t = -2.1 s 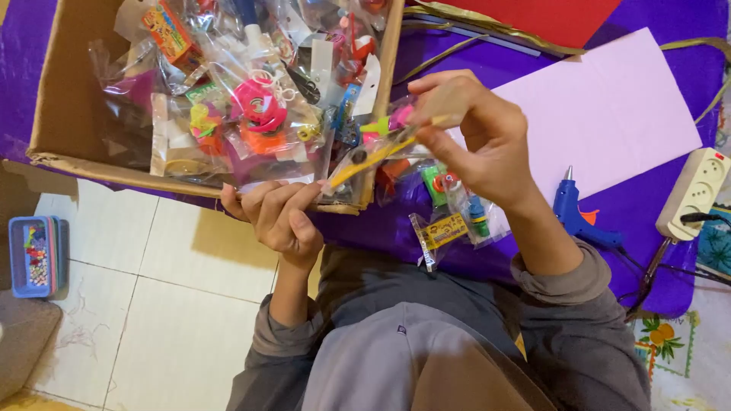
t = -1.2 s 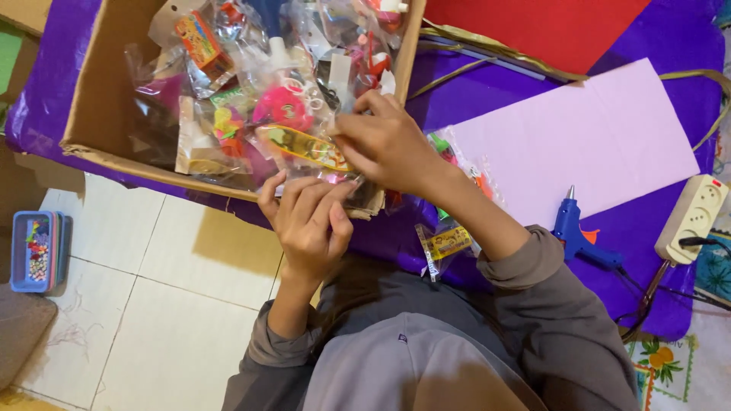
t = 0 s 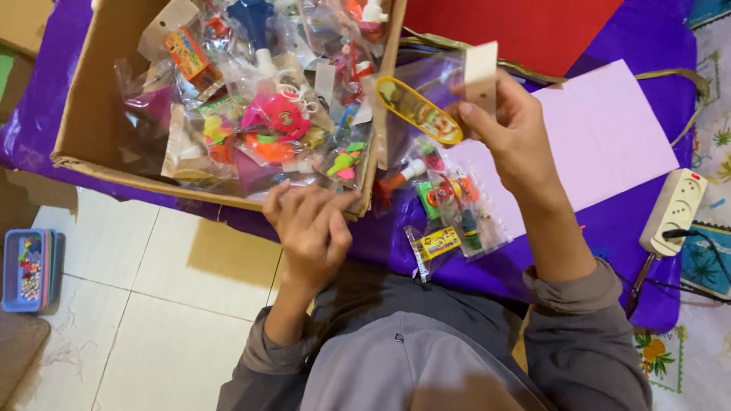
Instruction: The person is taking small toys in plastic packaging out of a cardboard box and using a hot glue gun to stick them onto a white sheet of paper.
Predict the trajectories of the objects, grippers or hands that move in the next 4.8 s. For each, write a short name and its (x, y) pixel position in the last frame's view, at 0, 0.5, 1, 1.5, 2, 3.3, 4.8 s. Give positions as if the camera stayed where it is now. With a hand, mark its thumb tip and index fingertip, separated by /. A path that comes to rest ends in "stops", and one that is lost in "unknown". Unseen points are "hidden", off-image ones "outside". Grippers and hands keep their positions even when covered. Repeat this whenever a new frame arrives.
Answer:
yellow toy skateboard in clear packet: (425, 107) (473, 188) (477, 211) (451, 168) (442, 157) (438, 163) (438, 164)
blue hot glue gun: (552, 219) (552, 219) (552, 219) (556, 222) (554, 222) (502, 121) (487, 133)
left hand: (331, 209)/(355, 197) (464, 190)/(468, 152) (485, 180)/(484, 174) (441, 142)/(439, 123) (433, 131)/(436, 120) (442, 135)/(443, 131) (442, 136)/(438, 138)
right hand: (459, 104)/(457, 88) (495, 166)/(486, 174) (510, 201)/(506, 212) (563, 246)/(565, 206) (567, 254)/(566, 219) (489, 134)/(493, 139) (476, 151)/(488, 155)

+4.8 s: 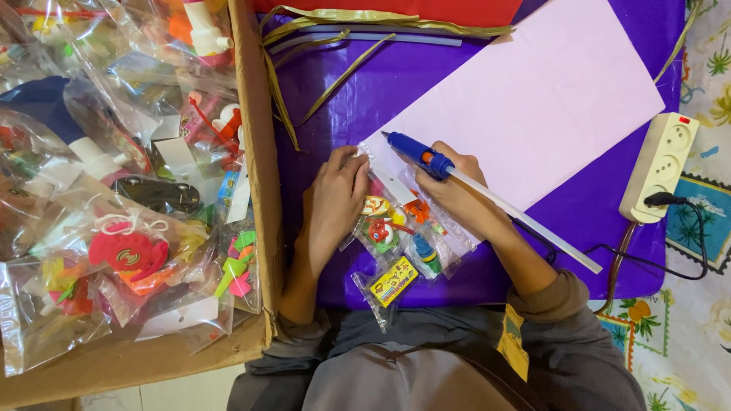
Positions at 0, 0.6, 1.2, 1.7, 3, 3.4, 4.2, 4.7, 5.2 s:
yellow toy skateboard in clear packet: (372, 199) (372, 199) (372, 200) (374, 200) (382, 173) (383, 172) (384, 172) (387, 174) (388, 176)
blue hot glue gun: (420, 154) (421, 156) (423, 157) (418, 149) (439, 130) (431, 129) (416, 131) stops
left hand: (367, 167)/(367, 161) (366, 167)/(366, 162) (366, 168)/(367, 161) (367, 168)/(368, 160) (376, 139)/(386, 129) (377, 142)/(385, 130) (369, 146)/(380, 139) (378, 156)/(383, 140) (379, 155)/(384, 141)
right hand: (414, 170)/(430, 172) (414, 170)/(432, 176) (416, 172)/(437, 178) (413, 167)/(435, 169) (416, 151)/(422, 144) (414, 150)/(417, 141) (409, 158)/(409, 147) stops

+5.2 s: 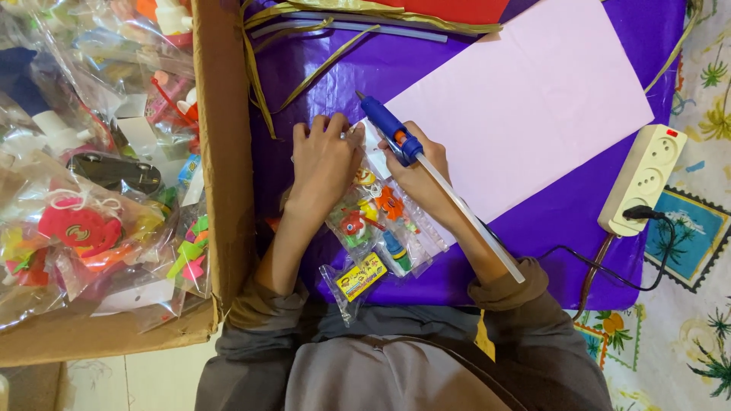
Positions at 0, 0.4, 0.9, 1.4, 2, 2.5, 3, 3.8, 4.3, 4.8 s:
yellow toy skateboard in clear packet: (362, 171) (360, 169) (334, 161) (331, 163) (327, 158) (324, 157) (324, 158) stops
blue hot glue gun: (389, 129) (395, 126) (398, 124) (437, 123) (419, 146) (410, 150) (409, 153) (403, 153) (469, 149) (467, 147)
left hand: (356, 149)/(362, 135) (354, 147)/(361, 135) (376, 182)/(369, 151) (377, 152)/(364, 146) (370, 131)/(363, 137) (369, 130)/(363, 137) (367, 131)/(363, 135) (371, 133)/(365, 132) (378, 163)/(374, 137) (379, 180)/(368, 143)
right hand: (387, 156)/(385, 144) (386, 155)/(386, 141) (389, 150)/(389, 135) (421, 134)/(421, 140) (406, 157)/(412, 163) (409, 166)/(416, 172) (406, 168)/(421, 174) (399, 170)/(419, 177) (460, 170)/(482, 168) (449, 166)/(460, 180)

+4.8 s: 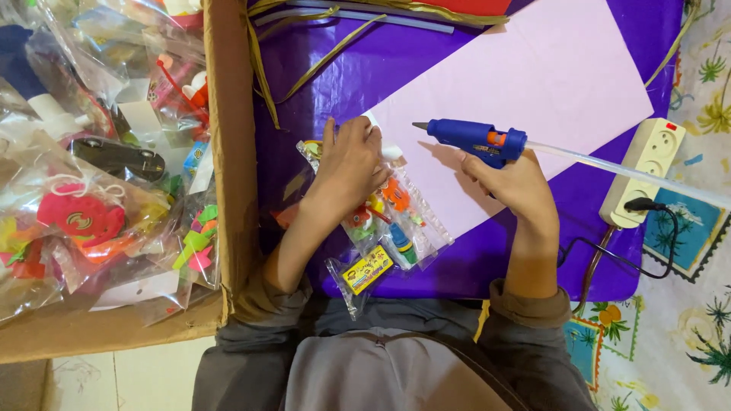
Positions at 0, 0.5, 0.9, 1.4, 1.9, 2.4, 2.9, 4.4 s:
blue hot glue gun: (477, 138) (467, 140) (468, 141) (461, 150) (425, 159) (424, 158) (424, 160) (480, 137)
left hand: (386, 172)/(375, 134) (382, 173)/(374, 138) (379, 173)/(374, 145) (382, 137)/(373, 141) (383, 127)/(373, 138) (381, 128)/(374, 138) (381, 127)/(372, 140) (384, 155)/(380, 142)
right hand: (459, 157)/(469, 171) (444, 157)/(450, 166) (445, 156)/(442, 158) (445, 164)/(449, 178) (421, 170)/(427, 176) (422, 171)/(433, 179) (419, 173)/(432, 183) (477, 163)/(486, 172)

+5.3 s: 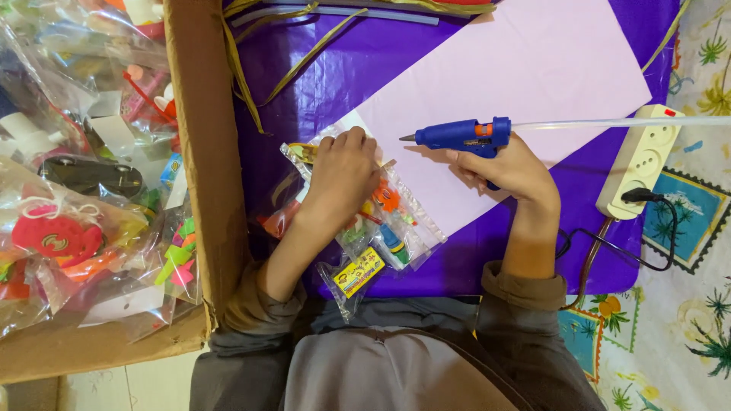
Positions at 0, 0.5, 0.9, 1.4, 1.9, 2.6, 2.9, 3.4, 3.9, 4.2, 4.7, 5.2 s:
blue hot glue gun: (464, 136) (470, 135) (443, 152) (424, 154) (422, 165) (423, 172) (423, 171) (421, 177) (420, 190) (433, 206) (446, 214) (437, 205)
left hand: (372, 174)/(369, 147) (376, 162)/(373, 152) (371, 145)/(368, 149) (368, 142)/(368, 148) (370, 142)/(368, 148) (371, 142)/(368, 147) (371, 144)/(369, 148) (373, 155)/(373, 149) (372, 171)/(375, 154) (368, 165)/(374, 160) (368, 166)/(374, 157) (370, 166)/(376, 165)
right hand: (451, 159)/(460, 167) (451, 152)/(464, 162) (424, 175)/(441, 163) (417, 172)/(423, 159) (414, 180)/(425, 177) (415, 186)/(425, 180) (421, 189)/(431, 185) (413, 193)/(432, 195) (412, 213)/(434, 211) (416, 218)/(433, 218) (424, 221)/(443, 227) (429, 223)/(446, 230)

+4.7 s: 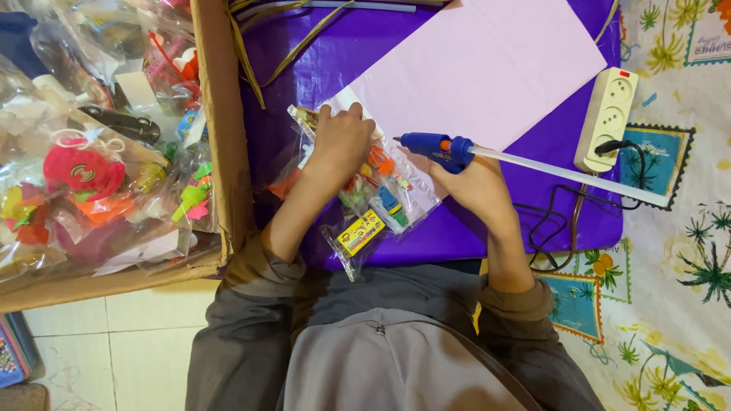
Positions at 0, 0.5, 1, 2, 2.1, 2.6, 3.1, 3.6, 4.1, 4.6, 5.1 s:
blue hot glue gun: (436, 148) (428, 152) (421, 151) (414, 147) (414, 147) (412, 143) (453, 141) (492, 155) stops
left hand: (362, 138)/(367, 131) (364, 139)/(369, 138) (372, 133)/(372, 133) (372, 136)/(371, 136) (372, 136)/(370, 138) stops
right hand: (417, 157)/(435, 164) (422, 169)/(438, 176) (401, 165)/(420, 158) (405, 161)/(419, 159) (404, 164)/(422, 161) (403, 158)/(412, 148) (457, 157)/(459, 146) (514, 187)/(506, 151) (515, 181)/(510, 138) (406, 161)/(384, 137) (404, 155)/(394, 150)

